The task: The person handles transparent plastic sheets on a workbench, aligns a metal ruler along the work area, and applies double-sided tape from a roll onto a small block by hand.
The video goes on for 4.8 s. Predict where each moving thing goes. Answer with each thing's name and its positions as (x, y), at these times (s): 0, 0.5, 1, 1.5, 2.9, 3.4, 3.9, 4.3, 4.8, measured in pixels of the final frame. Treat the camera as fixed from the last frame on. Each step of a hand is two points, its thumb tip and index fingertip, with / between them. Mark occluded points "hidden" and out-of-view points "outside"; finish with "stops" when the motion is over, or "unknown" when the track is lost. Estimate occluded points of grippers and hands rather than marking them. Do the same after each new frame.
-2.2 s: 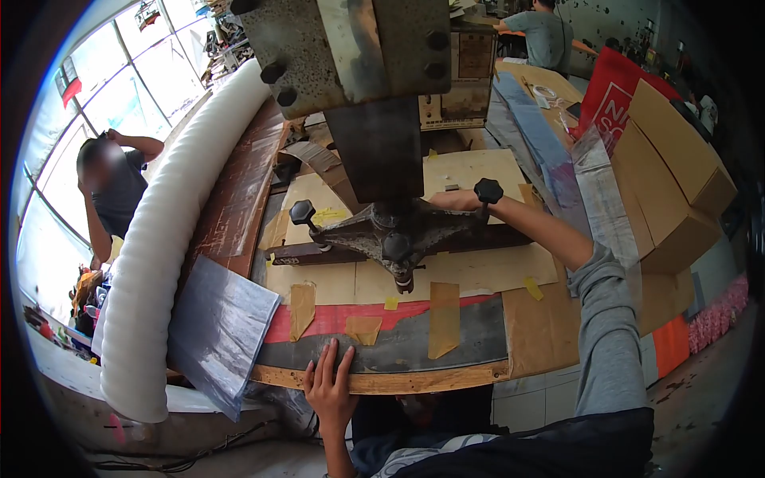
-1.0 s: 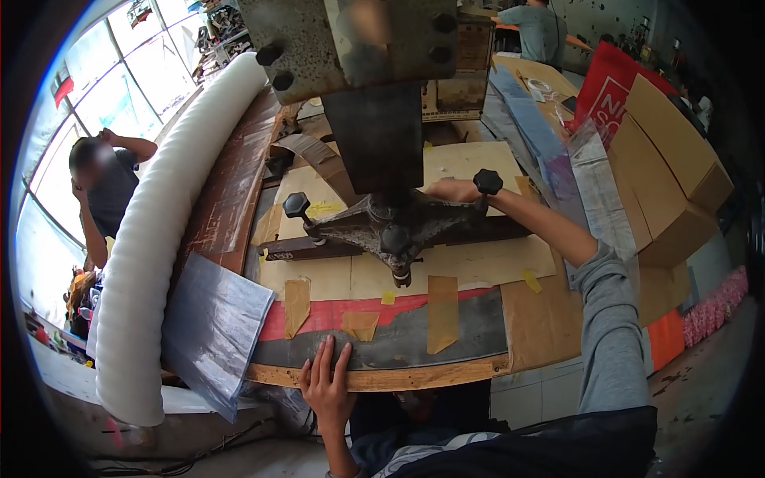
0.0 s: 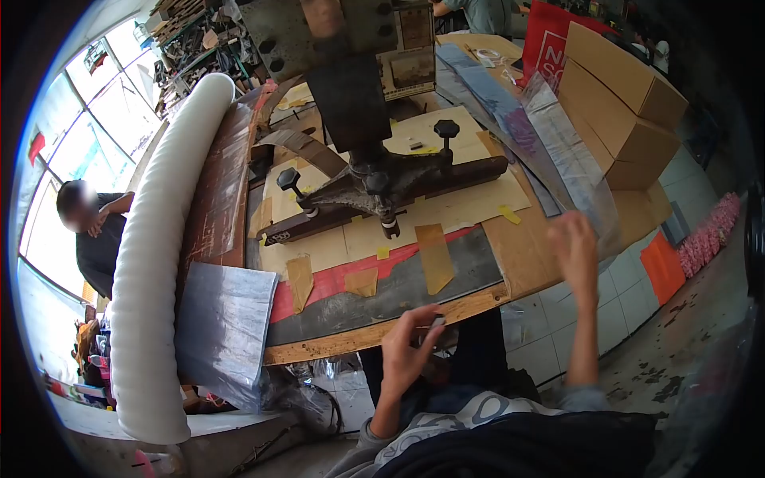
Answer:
long metal ruler: (508, 155) (509, 153) (509, 141) (590, 268) (548, 239) (531, 211) (520, 201) stops
left hand: (440, 326)/(433, 306) (409, 346)/(403, 338) (411, 368)/(408, 361) (443, 366)/(443, 355) (442, 362)/(439, 354) (437, 364)/(436, 357) (272, 176)/(269, 160) (220, 93)/(217, 85) (380, 353)/(383, 347)
right hand: (553, 233)/(561, 221) (538, 183)/(544, 171) (545, 168)/(548, 168) (568, 345)/(563, 353) (537, 222)/(540, 223) (534, 211)/(539, 218) (540, 214)/(543, 220) stops

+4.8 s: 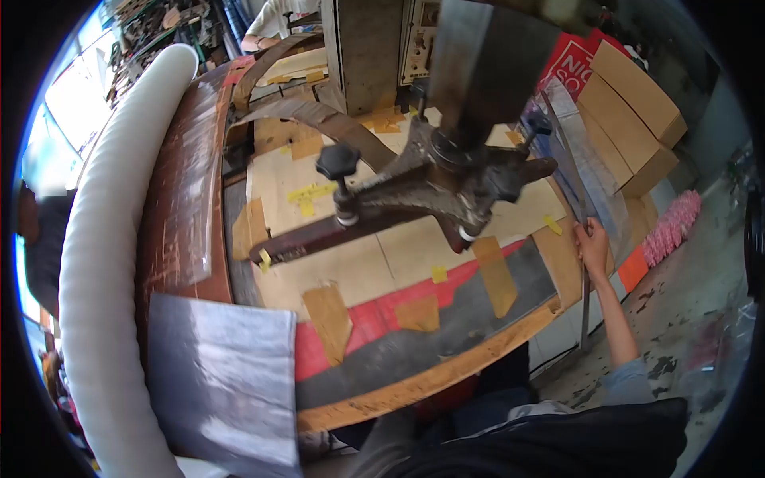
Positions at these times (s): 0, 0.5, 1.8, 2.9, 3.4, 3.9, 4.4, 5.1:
long metal ruler: (581, 215) (585, 227) (586, 240) (578, 227) stops
small gray block: hidden hidden hidden hidden hidden (587, 126) (574, 232) (547, 235)
left hand: (394, 374)/(394, 366) (480, 391)/(484, 384) (527, 387)/(529, 369) (469, 322)/(455, 293) (468, 322)/(454, 293) (475, 322)/(477, 297) (557, 249)/(560, 223) (537, 249)/(542, 225)
right hand: (579, 222)/(580, 228) (575, 216)/(571, 229) (570, 220)/(564, 225) (445, 140)/(437, 139) (448, 138)/(447, 131) (573, 115)/(559, 106) (581, 233)/(572, 218) (549, 243)/(545, 226)

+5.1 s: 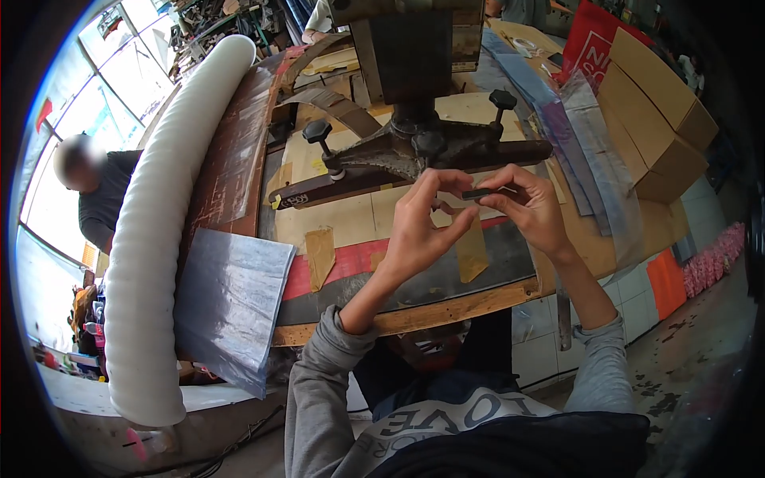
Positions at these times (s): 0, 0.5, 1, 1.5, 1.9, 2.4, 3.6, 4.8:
small gray block: (477, 194) (468, 197) (469, 197) (469, 204) (474, 216) (476, 226) (443, 195) (449, 203)
left hand: (469, 206)/(468, 182) (455, 205)/(457, 190) (459, 207)/(459, 190) (469, 216)/(462, 200) (472, 226)/(467, 211) (476, 228)/(470, 224) (428, 182)/(447, 175) (442, 193)/(456, 187)
right hand: (483, 203)/(481, 187) (528, 122)/(520, 114) (483, 198)/(480, 188) (478, 213)/(475, 195) (484, 219)/(487, 210) (481, 229)/(485, 221) (474, 285)/(474, 283) (533, 102)/(532, 112)

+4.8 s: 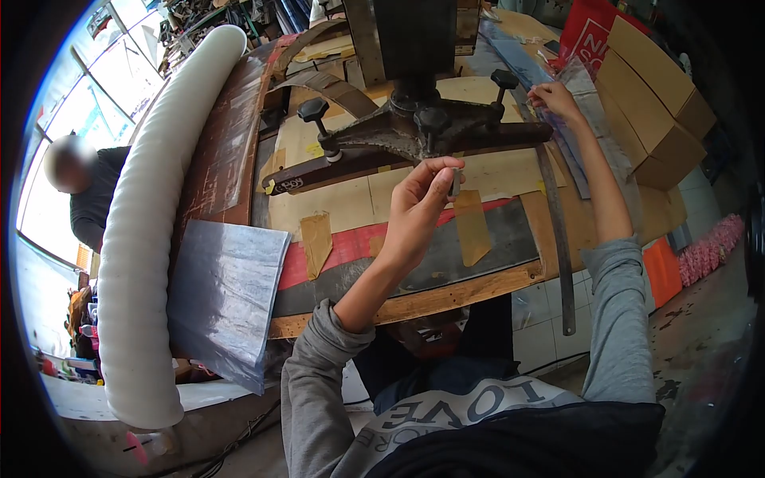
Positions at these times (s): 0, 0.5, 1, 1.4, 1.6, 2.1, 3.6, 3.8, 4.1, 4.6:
small gray block: (454, 182) (450, 177) (429, 168) (428, 167) (428, 167) (427, 166) (422, 168) (420, 166) (425, 168) (470, 202)
white double-sided tape roll: hidden hidden hidden hidden hidden hidden (537, 71) (539, 73) (541, 67) (592, 145)
left hand: (446, 171)/(460, 165) (445, 167)/(453, 158) (421, 154)/(426, 147) (421, 155)/(424, 147) (421, 155)/(424, 148) (420, 154)/(424, 146) (413, 156)/(418, 148) (414, 157)/(417, 148) (416, 161)/(418, 152) (458, 187)/(472, 184)
right hand: (532, 85)/(530, 96) (541, 84)/(538, 92) (542, 86)/(539, 88) (539, 84)/(535, 86) (539, 85)/(535, 87) (538, 83)/(535, 86) (556, 88)/(553, 70) (545, 92)/(541, 70) (546, 80)/(546, 69) (630, 164)/(613, 149)

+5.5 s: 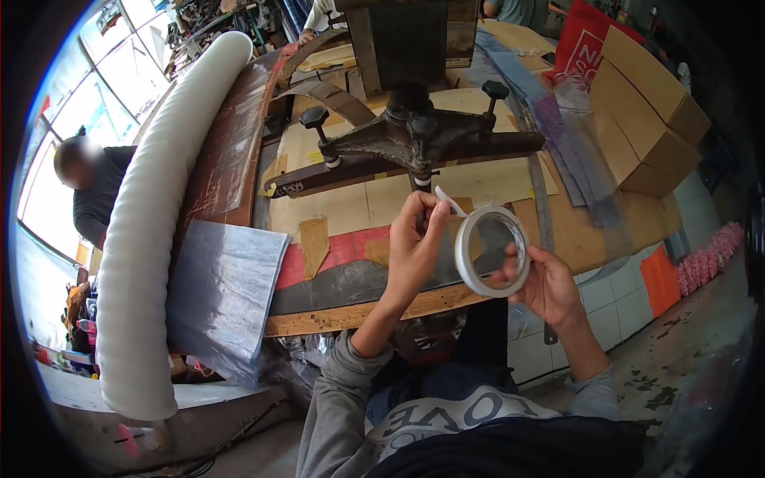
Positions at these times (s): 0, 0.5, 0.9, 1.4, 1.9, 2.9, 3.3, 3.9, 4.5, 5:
small gray block: (427, 215) hidden hidden hidden hidden hidden (443, 200) (452, 202) stops
white double-sided tape roll: (493, 251) (471, 233) (470, 229) (461, 237) (457, 238) (482, 225) (484, 235) (476, 238) stops
left hand: (448, 205)/(447, 211) (458, 186)/(450, 191) (449, 189)/(447, 203) (418, 205)/(424, 216) (406, 215)/(411, 227) (346, 236)/(329, 199) (453, 204)/(449, 185) (466, 208)/(455, 182) (463, 210)/(454, 181) (469, 212)/(455, 179)
right hand: (534, 245)/(505, 248) (465, 201)/(465, 200) (466, 197)/(464, 196) (444, 204)/(444, 199) (432, 210)/(432, 206) (471, 188)/(469, 184) (484, 200)/(483, 186) (482, 214)/(471, 190) (477, 216)/(465, 191) (477, 220)/(462, 193)

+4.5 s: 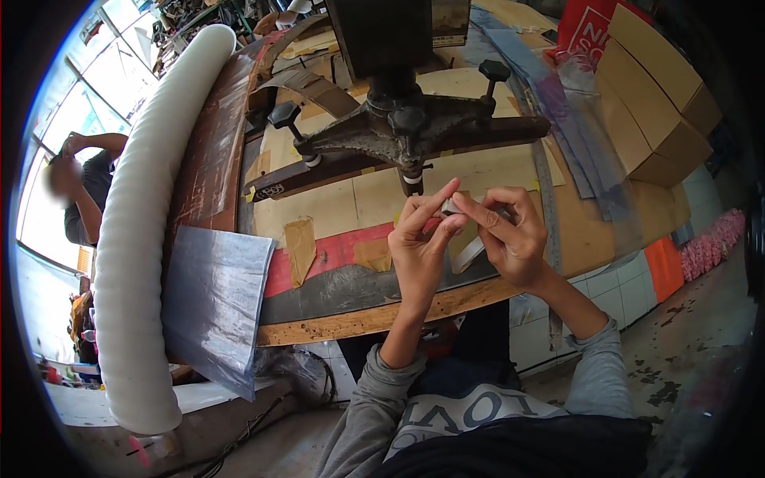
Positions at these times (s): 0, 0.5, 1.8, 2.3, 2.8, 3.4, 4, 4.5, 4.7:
small gray block: (448, 208) (447, 208) (441, 190) (444, 197) (430, 211) (429, 213) (424, 218) (429, 213) (427, 212)
white double-sided tape roll: (471, 246) (472, 246) (483, 248) (483, 249) (480, 255) (477, 254) (471, 250) (457, 246) (447, 243)
left hand: (459, 214)/(448, 181) (466, 216)/(449, 178) (450, 200)/(441, 172) (434, 206)/(440, 187) (417, 219)/(433, 199) (422, 227)/(432, 203) (432, 224)/(425, 211) (432, 216)/(425, 208) (429, 210)/(426, 202)
right hand: (475, 220)/(460, 195) (476, 224)/(457, 198) (467, 201)/(451, 197) (465, 204)/(454, 208) (460, 205)/(453, 220) (448, 211)/(444, 211) (447, 222)/(448, 208) (443, 209)/(445, 200) (443, 201)/(444, 197)

